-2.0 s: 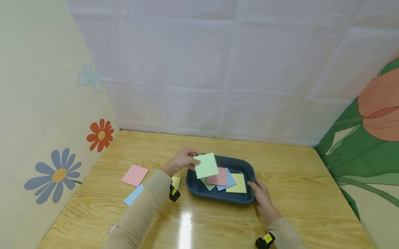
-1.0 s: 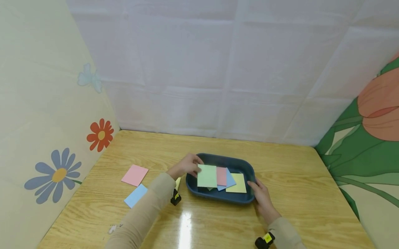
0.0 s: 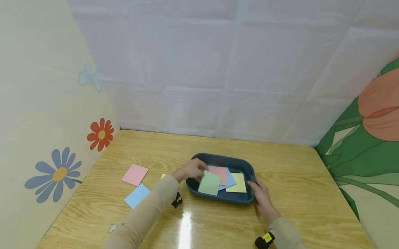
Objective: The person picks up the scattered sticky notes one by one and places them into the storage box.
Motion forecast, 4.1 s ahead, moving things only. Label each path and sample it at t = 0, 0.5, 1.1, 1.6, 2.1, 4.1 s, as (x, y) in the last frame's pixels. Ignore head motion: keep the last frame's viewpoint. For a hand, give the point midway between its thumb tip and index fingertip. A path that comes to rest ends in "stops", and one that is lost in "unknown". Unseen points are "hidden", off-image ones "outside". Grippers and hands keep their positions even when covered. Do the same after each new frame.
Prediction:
left hand: (207, 175) (210, 169) (212, 166) (206, 160) (192, 158) (168, 170)

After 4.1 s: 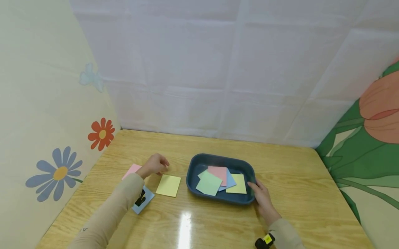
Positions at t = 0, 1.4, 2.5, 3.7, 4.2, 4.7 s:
yellow sticky note pad: (168, 185) (168, 184) (170, 184) (171, 183) (170, 179) (168, 173)
left hand: (168, 170) (167, 181) (166, 182) (167, 181) (166, 176) (163, 172)

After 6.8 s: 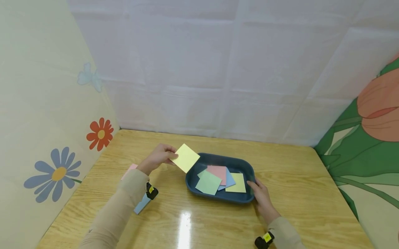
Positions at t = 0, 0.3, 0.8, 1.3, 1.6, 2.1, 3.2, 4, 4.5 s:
yellow sticky note pad: (185, 158) (193, 161) (206, 163) (213, 165) (218, 166) (224, 163) (223, 174) stops
left hand: (179, 157) (187, 159) (200, 161) (208, 162) (213, 163) (220, 160) (221, 167) (219, 162) (215, 158)

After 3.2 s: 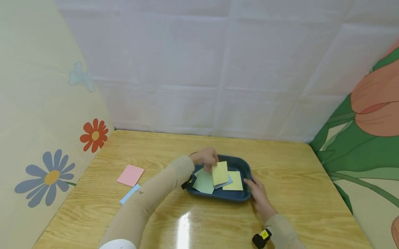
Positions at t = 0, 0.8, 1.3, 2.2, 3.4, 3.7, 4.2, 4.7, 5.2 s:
left hand: (218, 166) (216, 161) (212, 157) (201, 154) (176, 156) (169, 156) (155, 158) (142, 159) (132, 160)

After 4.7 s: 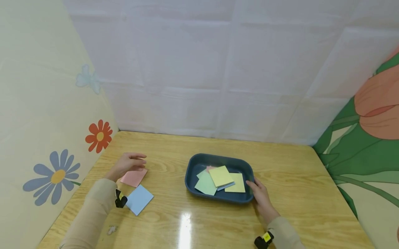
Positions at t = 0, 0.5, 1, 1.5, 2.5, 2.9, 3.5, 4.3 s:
left hand: (145, 160) (135, 161) (129, 163) (127, 168) (130, 175) (129, 176) (130, 175) (131, 171)

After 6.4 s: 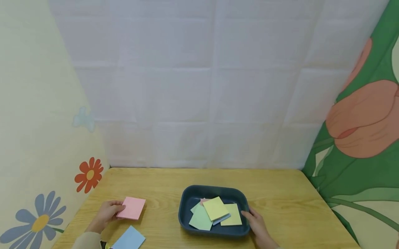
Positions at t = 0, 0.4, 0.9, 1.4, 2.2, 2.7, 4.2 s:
pink sticky note pad: (132, 208) (133, 206) (140, 202) (145, 199) (161, 194) (172, 192) (201, 200)
left hand: (124, 209) (125, 207) (133, 201) (138, 197) (156, 191) (166, 189) (198, 195)

